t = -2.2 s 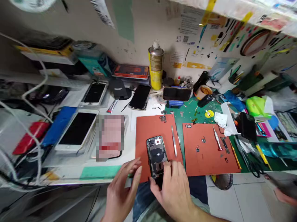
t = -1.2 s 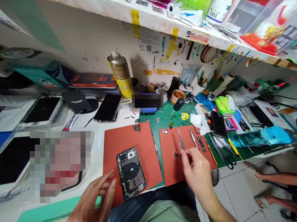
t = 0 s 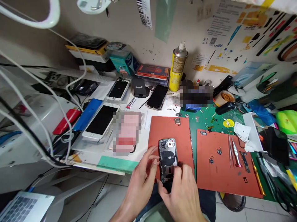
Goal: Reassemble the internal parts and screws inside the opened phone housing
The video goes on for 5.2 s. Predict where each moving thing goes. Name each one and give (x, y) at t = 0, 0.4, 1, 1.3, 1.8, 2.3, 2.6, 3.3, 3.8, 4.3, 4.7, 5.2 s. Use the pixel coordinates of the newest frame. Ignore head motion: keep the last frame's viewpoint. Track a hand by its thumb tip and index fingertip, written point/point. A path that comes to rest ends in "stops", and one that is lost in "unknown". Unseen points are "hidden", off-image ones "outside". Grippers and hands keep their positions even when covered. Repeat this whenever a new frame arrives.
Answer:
opened phone housing: (168, 160) (175, 157) (178, 158) (178, 158) (176, 159) (174, 157) stops
small flex cable part with yellow tape: (210, 128) (210, 128) (210, 128) (211, 127) (204, 136) (173, 144) (173, 143) stops
left hand: (155, 159)/(155, 147) (167, 154)/(165, 142) (169, 143)/(168, 133) (170, 145)/(171, 135) (164, 146)/(169, 137) (162, 147)/(168, 141) (163, 148)/(168, 144) (163, 149)/(169, 144) (163, 151)/(171, 146) stops
right hand: (163, 177)/(171, 168) (171, 175)/(177, 165) (220, 136)/(213, 132) (216, 133)/(210, 134) (209, 147)/(206, 143) (176, 161)/(174, 151) (173, 161)/(171, 150) (173, 157)/(171, 148) stops

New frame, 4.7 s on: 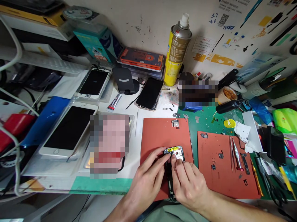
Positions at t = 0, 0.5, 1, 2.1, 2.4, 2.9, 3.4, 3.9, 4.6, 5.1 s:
opened phone housing: (174, 169) (175, 169) (175, 170) (175, 171) (177, 172) (177, 172) (177, 172) (176, 172) (175, 175) (175, 177)
small flex cable part with yellow tape: (172, 150) (172, 151) (171, 151) (172, 150) (172, 150) (173, 150) (173, 149) (173, 150) (166, 158) (154, 181)
left hand: (159, 164)/(170, 155) (159, 164)/(170, 154) (160, 163)/(169, 155) (162, 165)/(171, 153) (163, 165)/(172, 154) (164, 165)/(174, 153) (165, 166)/(175, 152) (162, 167)/(170, 154) (156, 169)/(162, 154) (156, 190)/(158, 167)
right hand: (177, 171)/(172, 160) (176, 172)/(173, 161) (176, 174)/(172, 161) (188, 170)/(182, 162) (188, 154)/(187, 158) (178, 149)/(182, 156) (177, 150)/(182, 156) (184, 154)/(186, 160) (178, 191)/(181, 184) (189, 188)/(181, 178)

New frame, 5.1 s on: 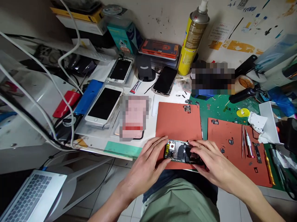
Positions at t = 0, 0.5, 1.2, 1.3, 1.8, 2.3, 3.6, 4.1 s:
left hand: (168, 158)/(170, 140) (166, 161)/(170, 144) (166, 161)/(170, 145) (165, 161)/(169, 145) (166, 159)/(170, 145) (160, 159)/(168, 155) stops
right hand: (197, 162)/(190, 153) (182, 171)/(178, 166) (177, 160)/(171, 150) (179, 159)/(172, 150) (179, 160)/(173, 153) (178, 163)/(171, 155) (174, 166)/(169, 157) (174, 166)/(169, 157)

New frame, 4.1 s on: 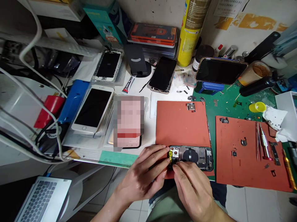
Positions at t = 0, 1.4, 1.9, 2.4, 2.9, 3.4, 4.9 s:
opened phone housing: (191, 158) (191, 158) (190, 158) (190, 158) (190, 157) (190, 158) (195, 204)
small flex cable part with yellow tape: (171, 157) (171, 158) (171, 157) (171, 157) (171, 156) (171, 157) (183, 169)
left hand: (162, 171)/(172, 163) (160, 174)/(172, 164) (159, 172)/(172, 161) (160, 172)/(172, 162) (161, 172)/(173, 160) (161, 170)/(172, 160) (177, 175)/(181, 162)
right hand: (179, 176)/(173, 167) (181, 174)/(175, 169) (184, 170)/(176, 168) (182, 173)/(175, 167) (180, 174)/(175, 168) (180, 174)/(176, 168) (197, 174)/(193, 165)

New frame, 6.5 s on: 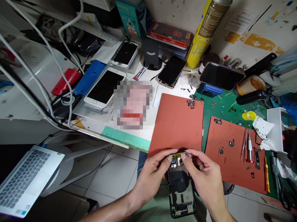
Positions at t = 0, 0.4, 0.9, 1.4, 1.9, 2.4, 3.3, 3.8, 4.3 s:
opened phone housing: (181, 184) (181, 182) (180, 183) (180, 181) stops
right hand: (183, 156)/(183, 153) (187, 157)/(187, 151) (185, 174)/(176, 165) (185, 181)/(175, 167) (183, 183)/(176, 167) (181, 182)/(175, 172) (185, 189)/(175, 171) (184, 188)/(175, 170) (185, 186)/(176, 168)

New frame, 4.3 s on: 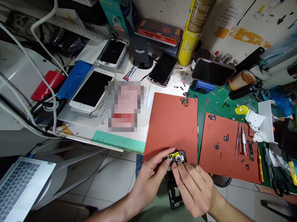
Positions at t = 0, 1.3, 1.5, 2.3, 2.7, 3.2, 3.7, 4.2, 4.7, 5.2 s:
right hand: (182, 185)/(173, 168) (181, 188)/(173, 173) (178, 185)/(173, 175) (183, 178)/(175, 167) (181, 178)/(175, 167) (180, 183)/(174, 172) (182, 181)/(176, 170) (178, 179)/(174, 170) (182, 182)/(175, 169) (188, 156)/(188, 154)

